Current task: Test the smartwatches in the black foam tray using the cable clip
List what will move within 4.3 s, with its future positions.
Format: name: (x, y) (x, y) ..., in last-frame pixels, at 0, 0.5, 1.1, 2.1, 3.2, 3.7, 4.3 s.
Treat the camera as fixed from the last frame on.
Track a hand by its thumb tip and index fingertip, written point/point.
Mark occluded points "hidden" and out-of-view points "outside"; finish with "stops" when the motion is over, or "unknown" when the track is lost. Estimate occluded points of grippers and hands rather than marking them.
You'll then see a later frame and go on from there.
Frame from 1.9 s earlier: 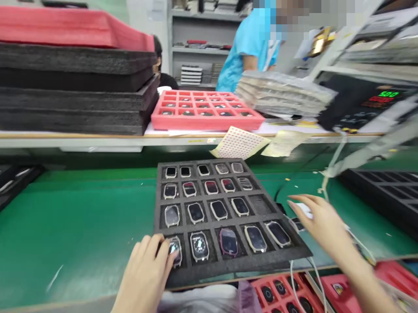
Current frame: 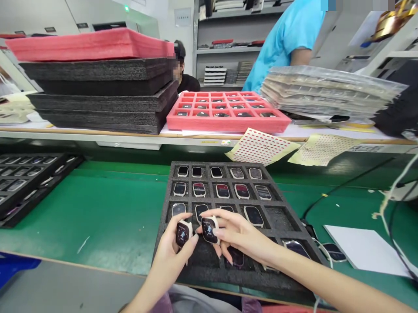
silver smartwatch: (184, 233) (187, 239) (186, 243) (184, 242) (189, 237) (189, 238) (173, 235)
silver smartwatch: (210, 229) (213, 236) (214, 238) (217, 237) (221, 231) (218, 232) (194, 254)
left hand: (198, 233)/(191, 215) (197, 241)/(195, 221) (196, 244)/(197, 222) (192, 241)/(192, 221) (187, 235)/(194, 217) (188, 239)/(193, 219) (177, 233)/(179, 217)
right hand: (213, 229)/(201, 214) (214, 239)/(202, 224) (214, 242)/(203, 227) (217, 239)/(205, 223) (220, 229)/(208, 210) (216, 245)/(206, 214) (222, 244)/(214, 225)

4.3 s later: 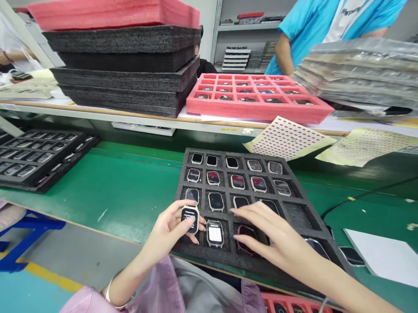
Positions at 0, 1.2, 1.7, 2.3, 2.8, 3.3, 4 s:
silver smartwatch: (189, 219) (178, 225) (174, 227) stops
purple smartwatch: (246, 239) (246, 239) (247, 240) (249, 242) (253, 254) (250, 257) (249, 261)
silver smartwatch: hidden (282, 253) (291, 254) (304, 256) (335, 288) (345, 302) outside
left hand: (194, 217)/(196, 202) (226, 241)/(222, 218) unknown
right hand: (239, 234)/(231, 215) (277, 245)/(275, 241) unknown

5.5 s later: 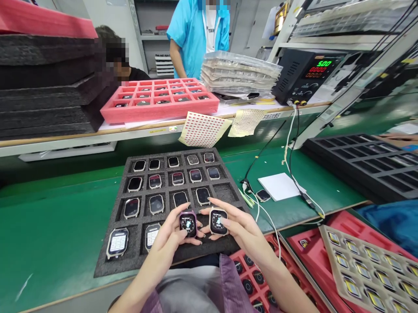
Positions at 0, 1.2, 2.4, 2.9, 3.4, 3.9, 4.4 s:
purple smartwatch: (187, 224) (188, 232) (185, 234) (185, 233) (186, 233) (188, 226) (189, 229)
silver smartwatch: (218, 221) (224, 235) (219, 230) (224, 235) (222, 230) (218, 220) (220, 222)
left hand: (186, 225)/(188, 204) (205, 229)/(193, 210) (196, 233)/(191, 213) unknown
right hand: (220, 218)/(209, 197) (224, 239)/(208, 214) (219, 237)/(207, 210) (224, 244)/(208, 214) (226, 234)/(211, 207) (223, 219)/(212, 193) (221, 219)/(213, 195)

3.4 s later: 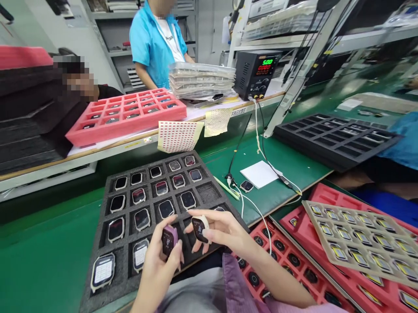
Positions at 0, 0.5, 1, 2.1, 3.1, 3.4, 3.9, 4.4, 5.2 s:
purple smartwatch: (169, 240) (171, 233) (172, 235) (170, 236) (171, 240) (171, 241) (168, 239) (169, 231) (171, 236)
silver smartwatch: (201, 229) (199, 219) (202, 221) (197, 223) (198, 229) (198, 230) (199, 229) (198, 223) (199, 224)
left hand: (181, 237)/(173, 215) (167, 231)/(171, 211) (172, 233)/(175, 214) (178, 236)/(176, 217) (179, 242)/(177, 220) (179, 244)/(178, 221) (177, 241)/(174, 220) (172, 234)/(170, 210) (170, 232)/(174, 214)
right hand: (203, 232)/(189, 208) (201, 217)/(191, 194) (199, 218)/(191, 196) (198, 224)/(187, 207) (198, 234)/(189, 214) (198, 236)/(188, 215) (199, 233)/(189, 215) (200, 219)/(187, 202) (196, 221)/(187, 203)

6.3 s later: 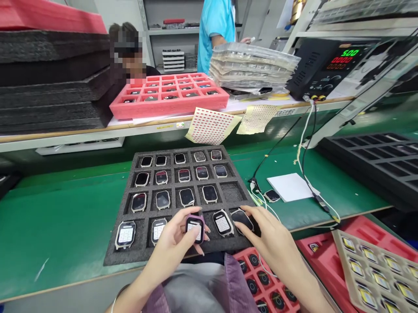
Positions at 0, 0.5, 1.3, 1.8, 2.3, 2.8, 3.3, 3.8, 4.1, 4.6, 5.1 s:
purple smartwatch: (195, 229) (193, 225) (188, 223) stops
silver smartwatch: (242, 220) (256, 214) (200, 173) (189, 174) (176, 168) (181, 176) (183, 174) (184, 174) (183, 174) (188, 174) (188, 175)
silver smartwatch: (138, 202) (138, 202) (150, 177) (159, 176) (160, 178) (157, 180) (158, 181) (155, 179) (155, 177) (164, 174) (164, 175)
left hand: (200, 225)/(201, 209) (201, 236)/(192, 203) (151, 171)/(157, 173) (169, 178)/(172, 163) (168, 183)/(169, 163) (166, 183)/(168, 166) (166, 184)/(167, 165) (163, 181)/(163, 161) (164, 180)/(164, 161) (163, 174)/(168, 162) (167, 175)/(171, 164)
right hand: (239, 220)/(239, 208) (251, 209)/(246, 200) (205, 167)/(193, 159) (194, 169)/(183, 164) (181, 166)/(171, 158) (185, 172)/(175, 168) (188, 173)/(177, 166) (189, 174)/(177, 165) (189, 174)/(178, 165) (187, 173)/(180, 159) (186, 174)/(180, 161)

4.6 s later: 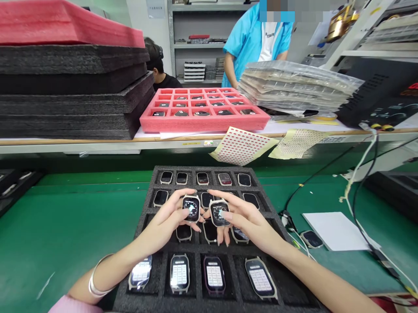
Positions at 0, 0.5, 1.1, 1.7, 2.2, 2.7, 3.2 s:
silver smartwatch: (220, 213) (220, 214) (215, 221) (217, 223) (218, 223) stops
silver smartwatch: (191, 208) (192, 211) (185, 218) (184, 219) (185, 220) (184, 220) (182, 218)
left hand: (190, 207)/(196, 191) (195, 211)/(200, 195) (194, 222)/(195, 208) (194, 222)/(197, 207) (194, 226)/(198, 211) (194, 226)/(198, 209) (191, 222)/(195, 206)
right hand: (220, 211)/(209, 189) (218, 212)/(208, 191) (218, 222)/(203, 204) (221, 225)/(203, 202) (221, 226)/(203, 205) (222, 229)/(204, 208) (224, 228)/(206, 207)

